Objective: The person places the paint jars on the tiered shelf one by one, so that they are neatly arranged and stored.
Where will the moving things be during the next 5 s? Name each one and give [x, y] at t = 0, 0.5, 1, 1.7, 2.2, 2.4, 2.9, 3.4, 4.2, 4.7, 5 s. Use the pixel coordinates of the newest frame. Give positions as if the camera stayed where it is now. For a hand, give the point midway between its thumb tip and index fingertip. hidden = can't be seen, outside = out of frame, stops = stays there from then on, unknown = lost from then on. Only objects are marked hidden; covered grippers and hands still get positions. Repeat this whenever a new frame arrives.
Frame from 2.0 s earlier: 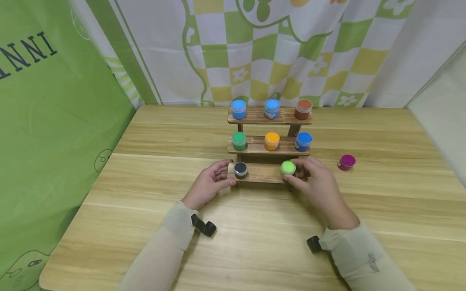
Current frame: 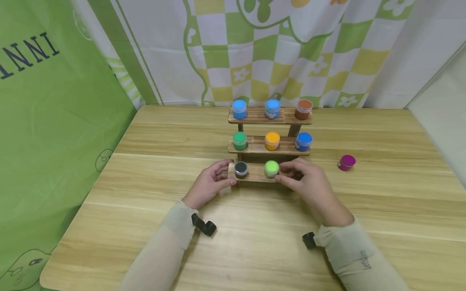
right hand: [280, 173] [288, 173] [296, 168] [315, 159] [331, 153] [336, 152] [344, 151] [351, 151] [349, 155] [346, 157] [345, 158]

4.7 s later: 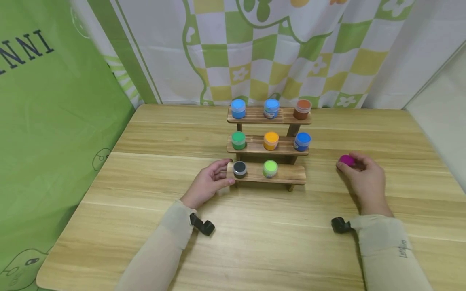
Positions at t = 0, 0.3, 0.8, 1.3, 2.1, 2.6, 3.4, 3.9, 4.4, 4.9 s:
magenta paint jar: [346, 162] [345, 162] [335, 166] [324, 169] [316, 170] [312, 170] [305, 170] [301, 170] stops
right hand: [344, 157] [343, 158] [334, 164] [324, 166] [317, 168] [314, 168] [303, 170] stops

